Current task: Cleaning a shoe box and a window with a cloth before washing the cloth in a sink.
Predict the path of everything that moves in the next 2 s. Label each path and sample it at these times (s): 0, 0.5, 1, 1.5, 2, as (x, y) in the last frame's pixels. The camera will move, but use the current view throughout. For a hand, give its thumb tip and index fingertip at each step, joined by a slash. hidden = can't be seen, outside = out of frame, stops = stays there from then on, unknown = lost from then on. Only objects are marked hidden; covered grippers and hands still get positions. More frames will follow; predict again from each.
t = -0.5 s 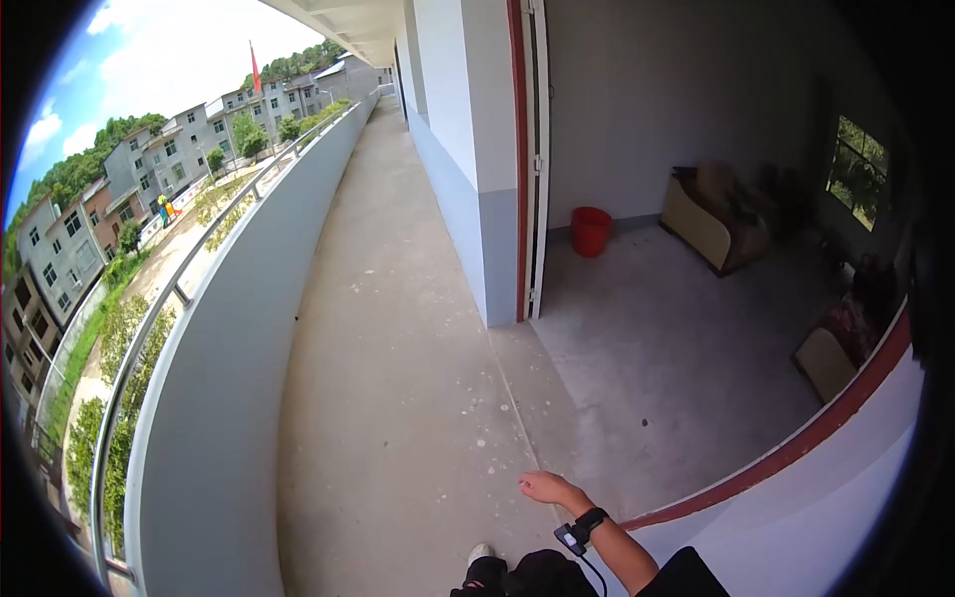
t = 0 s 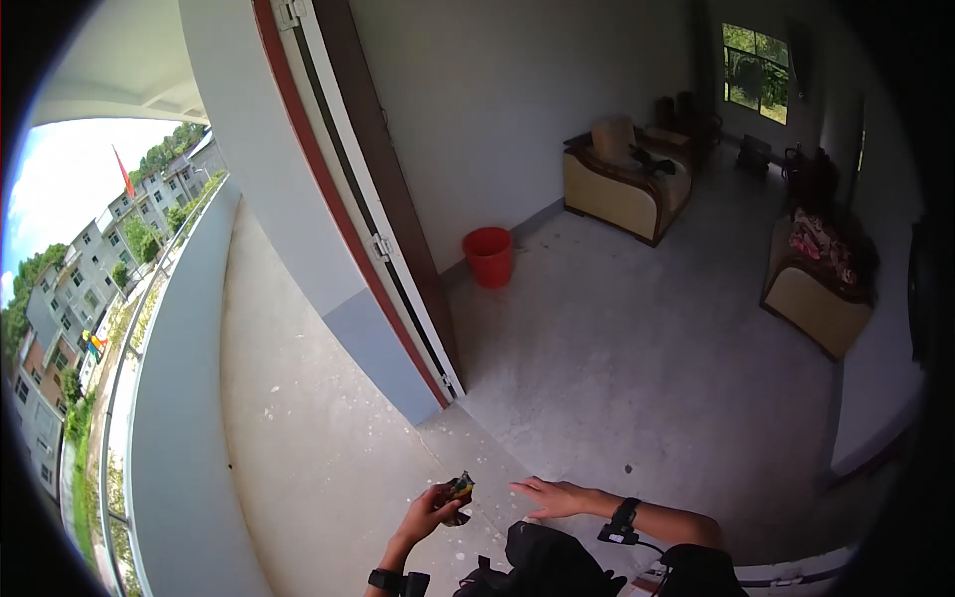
dark patterned cloth: (455, 498) (561, 322) (680, 277) (704, 263) (703, 314)
left hand: (453, 504)/(444, 491) (551, 308)/(553, 304) (619, 248)/(621, 252) (617, 225)/(617, 227) (766, 222)/(770, 222)
right hand: (527, 515)/(511, 487) (570, 326)/(567, 317) (682, 280)/(689, 275) (708, 263)/(711, 273) (708, 316)/(706, 323)

